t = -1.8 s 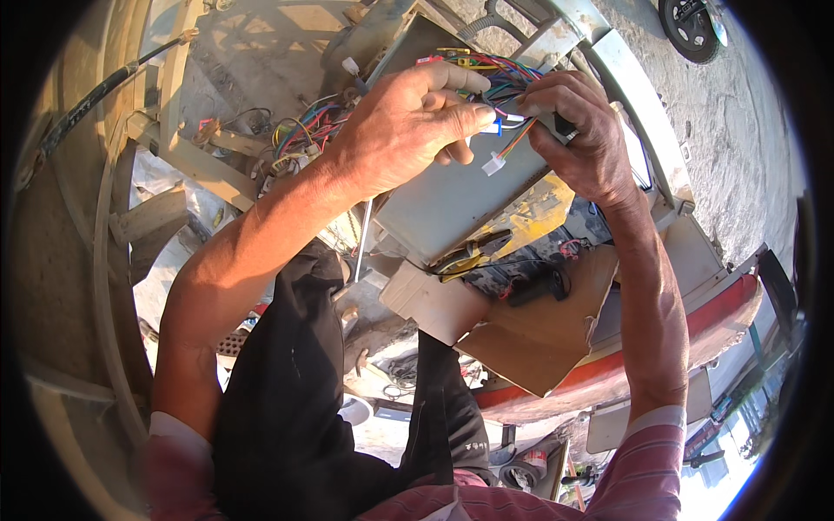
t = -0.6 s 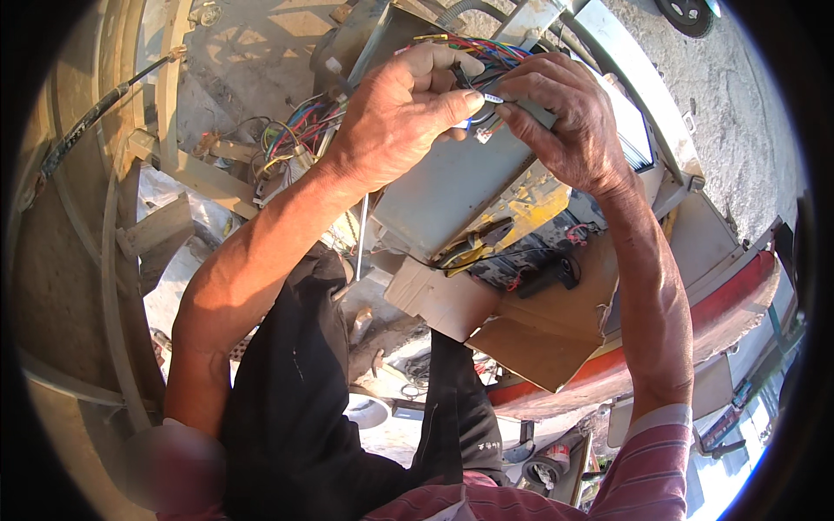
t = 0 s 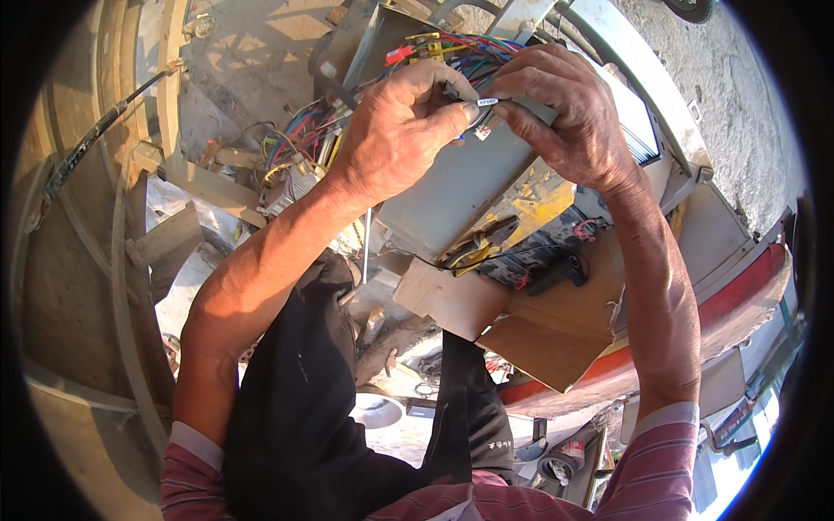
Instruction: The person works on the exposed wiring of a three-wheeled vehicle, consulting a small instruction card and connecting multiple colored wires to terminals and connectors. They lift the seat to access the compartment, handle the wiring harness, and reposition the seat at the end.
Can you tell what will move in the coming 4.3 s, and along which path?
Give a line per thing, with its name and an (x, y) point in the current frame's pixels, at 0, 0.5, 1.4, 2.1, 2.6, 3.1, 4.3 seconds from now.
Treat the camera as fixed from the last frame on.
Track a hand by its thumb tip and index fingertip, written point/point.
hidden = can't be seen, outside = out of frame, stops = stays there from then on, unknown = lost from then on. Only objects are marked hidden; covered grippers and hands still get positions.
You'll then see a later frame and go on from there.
left hand: (469, 114)/(471, 105) (477, 139)/(478, 123) (490, 153)/(495, 128) (514, 147)/(513, 127) (479, 154)/(483, 134) (396, 137)/(399, 103) (646, 360)/(661, 360)
right hand: (511, 113)/(497, 89) (513, 108)/(498, 92) (514, 100)/(498, 89) (525, 120)/(512, 96) (574, 134)/(554, 113) (653, 297)/(661, 280) (526, 432)/(528, 433)

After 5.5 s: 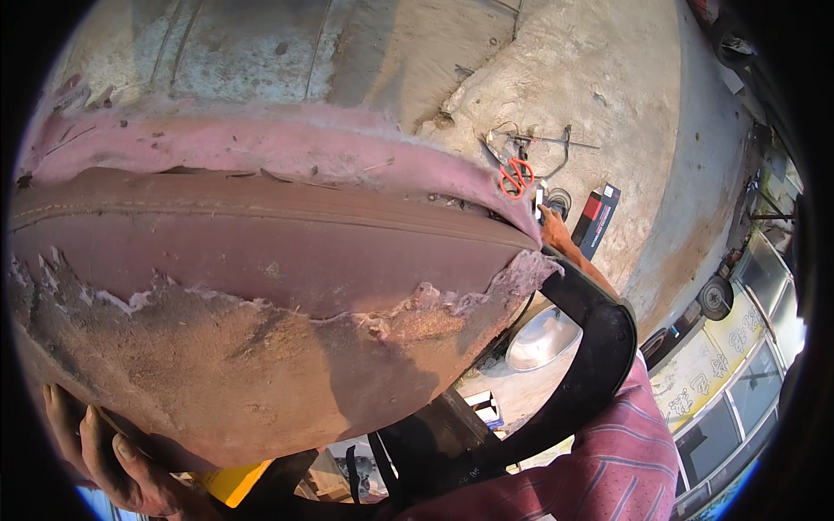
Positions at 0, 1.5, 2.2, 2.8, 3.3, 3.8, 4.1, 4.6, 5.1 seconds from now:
white wiring instruction card: (540, 202) hidden outside (161, 511) (152, 500) stops
left hand: (109, 440)/(81, 400) (185, 450)/(172, 414) outside outside/(168, 512) stops

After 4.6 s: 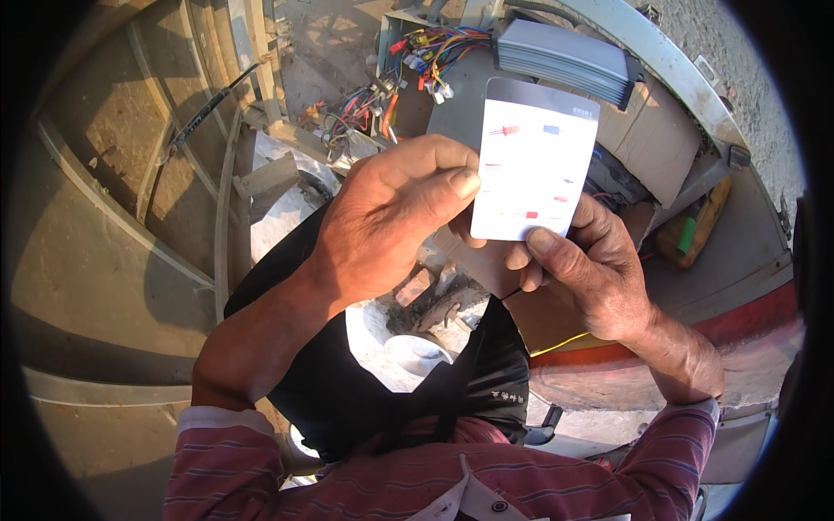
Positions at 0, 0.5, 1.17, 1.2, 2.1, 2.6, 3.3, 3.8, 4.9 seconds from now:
right hand: (542, 235)/(515, 223) (544, 237)/(510, 223) (543, 239)/(516, 229) (543, 239)/(516, 229) (536, 243)/(512, 230) (534, 241)/(510, 228) (537, 240)/(509, 234) (543, 228)/(508, 233) (555, 214)/(513, 236)

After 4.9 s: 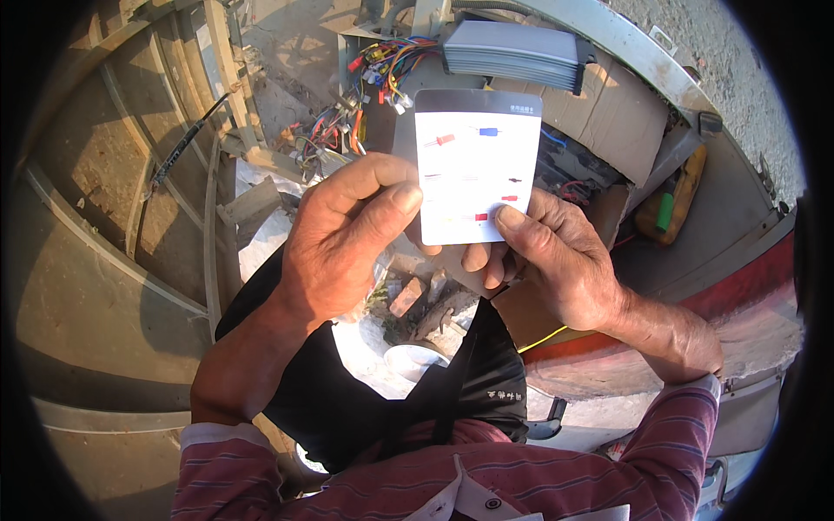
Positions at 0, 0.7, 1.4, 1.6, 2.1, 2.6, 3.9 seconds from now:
white wiring instruction card: (476, 167) (475, 167) (475, 168) (475, 167) (473, 170) (471, 174) (494, 163)
left hand: (406, 190)/(432, 196) (407, 190)/(430, 196) (408, 191)/(431, 195) (408, 191)/(431, 191) (407, 193)/(431, 195) (409, 198)/(432, 204) (376, 132)/(383, 123)
right hand: (507, 209)/(471, 236) (507, 208)/(468, 233) (507, 207)/(465, 230) (506, 206)/(465, 231) (505, 210)/(464, 231) (505, 213)/(467, 234) (502, 175)/(495, 187)

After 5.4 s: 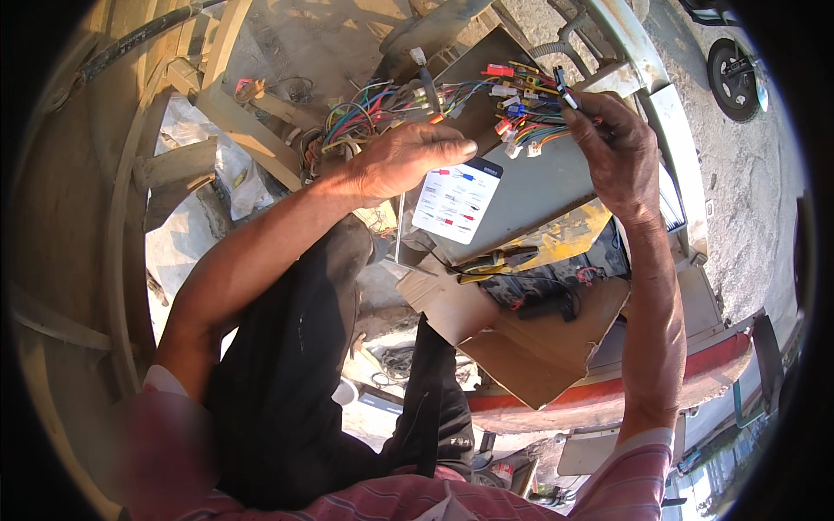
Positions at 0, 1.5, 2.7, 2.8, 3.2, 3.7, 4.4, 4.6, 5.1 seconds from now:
white wiring instruction card: (457, 199) (502, 155) (497, 154) (494, 153) (491, 152) stops
bundle of multicolored wires with connectors: (534, 107) (560, 97) (555, 96) (552, 95) (548, 95) (549, 99) stops
left hand: (473, 149)/(466, 171) (540, 102)/(545, 103) (529, 103)/(537, 98) (526, 103)/(533, 96) (518, 103)/(526, 93) (508, 92)/(514, 83) (516, 98)/(515, 90) stops

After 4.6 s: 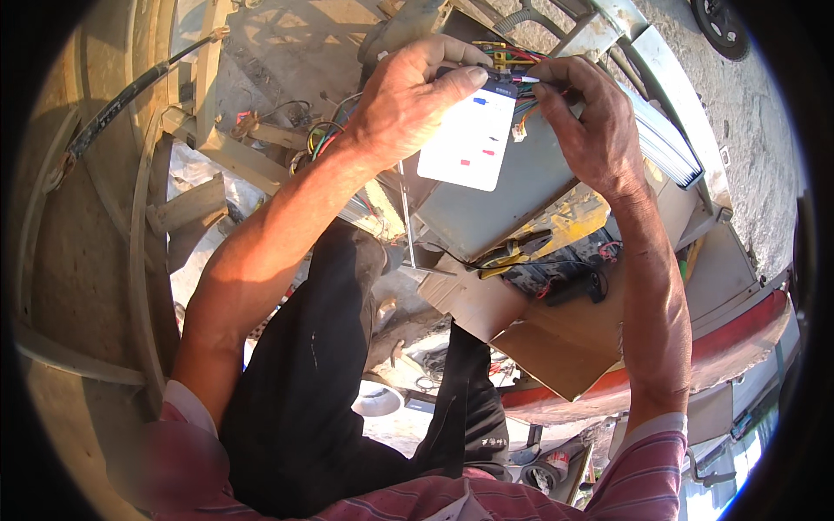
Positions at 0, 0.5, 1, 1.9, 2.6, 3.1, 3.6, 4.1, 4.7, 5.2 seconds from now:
white wiring instruction card: (469, 134) (468, 135) (445, 145) (443, 187) (469, 188) (476, 194) (478, 197) (466, 196) (461, 186) (485, 128)
bundle of multicolored wires with connectors: (517, 70) (518, 74) (515, 82) (520, 82) (523, 79) (525, 81) (522, 84) (538, 75) (544, 80) (556, 74)
left hand: (481, 75)/(483, 67) (478, 79)/(482, 66) (451, 93)/(459, 79) (457, 140)/(459, 134) (488, 139)/(484, 120) (499, 148)/(498, 132) (497, 154)/(496, 145) (483, 153)/(490, 141) (478, 139)/(487, 129) (502, 68)/(494, 2)
right hand: (546, 91)/(542, 73) (540, 91)/(538, 71) (552, 77)/(550, 62) (560, 140)/(536, 105) (562, 147)/(550, 134) (548, 110)/(552, 68) (530, 56)/(548, 49) (577, 51)/(583, 47) (584, 65)/(584, 58) (580, 71)/(587, 67)

